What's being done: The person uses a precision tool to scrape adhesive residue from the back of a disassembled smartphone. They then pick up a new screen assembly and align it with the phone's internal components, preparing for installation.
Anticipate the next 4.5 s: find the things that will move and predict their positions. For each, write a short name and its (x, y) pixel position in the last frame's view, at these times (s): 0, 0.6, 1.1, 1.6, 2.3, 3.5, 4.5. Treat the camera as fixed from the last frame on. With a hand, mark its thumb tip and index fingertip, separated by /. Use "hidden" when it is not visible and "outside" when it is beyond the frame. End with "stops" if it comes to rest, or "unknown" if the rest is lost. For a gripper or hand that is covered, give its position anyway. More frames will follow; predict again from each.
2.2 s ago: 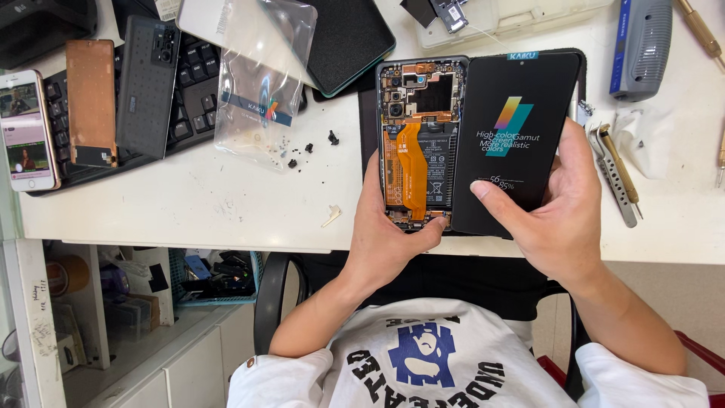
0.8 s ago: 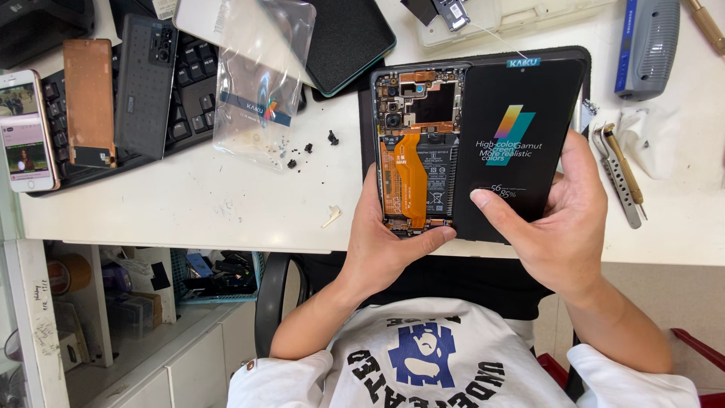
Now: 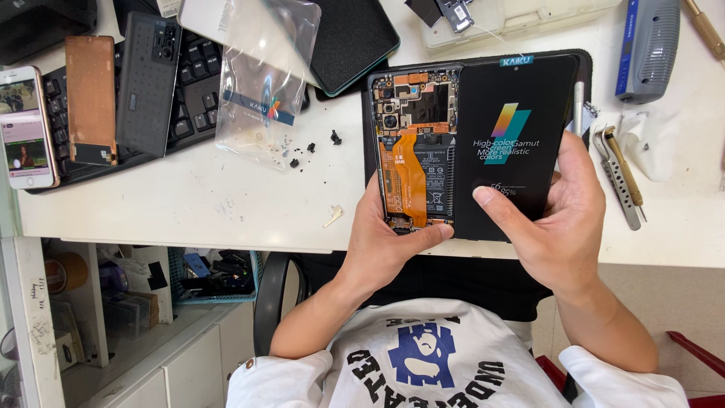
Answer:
opened smartphone body with orange flex cable: (416, 150) (415, 149) (420, 145) (415, 143) (428, 172) (439, 141) (438, 142)
new black screen assembly with colorful logo: (513, 147) (514, 144) (516, 139) (513, 137) (517, 148) (515, 124) (510, 124)
left hand: (449, 231)/(427, 174) (449, 227)/(425, 174) (448, 228)/(423, 162) (448, 223)/(421, 164) (442, 237)/(435, 185) (442, 239)/(462, 216) (442, 236)/(466, 205)
right hand: (482, 189)/(520, 123) (468, 211)/(519, 121) (468, 206)/(519, 121) (465, 209)/(522, 122) (502, 200)/(512, 126) (510, 178)/(581, 119) (505, 176)/(568, 113)

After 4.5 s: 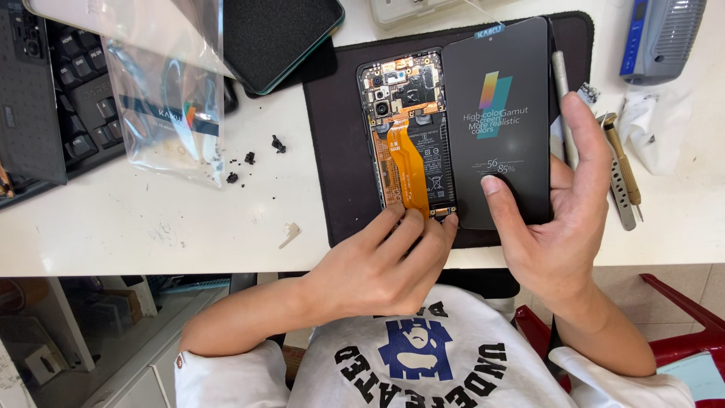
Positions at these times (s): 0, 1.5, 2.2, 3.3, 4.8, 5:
new black screen assembly with colorful logo: (500, 125) (499, 131) (489, 106) stops
left hand: (421, 252)/(447, 216) (404, 247)/(420, 220) (389, 250)/(410, 220) (390, 253)/(410, 224) (373, 197)/(354, 154) (374, 195)/(356, 154)
right hand: (491, 177)/(573, 103) (496, 208)/(557, 136) (454, 167)/(430, 135) (448, 136)/(417, 117) (435, 192)/(401, 164) (405, 170)/(378, 138)

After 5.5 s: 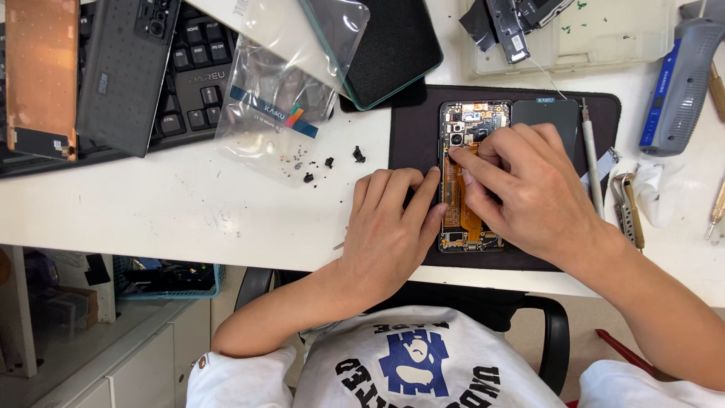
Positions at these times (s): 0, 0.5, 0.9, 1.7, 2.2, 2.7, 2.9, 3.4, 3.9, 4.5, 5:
left hand: (442, 209)/(435, 172) (440, 211)/(433, 172) (432, 213)/(430, 175) (439, 194)/(429, 173) (439, 195)/(432, 177) (442, 204)/(437, 186) (443, 206)/(438, 188) stops
right hand: (465, 181)/(453, 154) (464, 185)/(451, 152) (465, 187)/(449, 156) (450, 208)/(447, 158) (451, 211)/(449, 159) (459, 216)/(457, 168) (457, 222)/(457, 173) (480, 201)/(452, 167) (482, 196)/(451, 171) (499, 189)/(454, 166) (670, 214)/(676, 178)

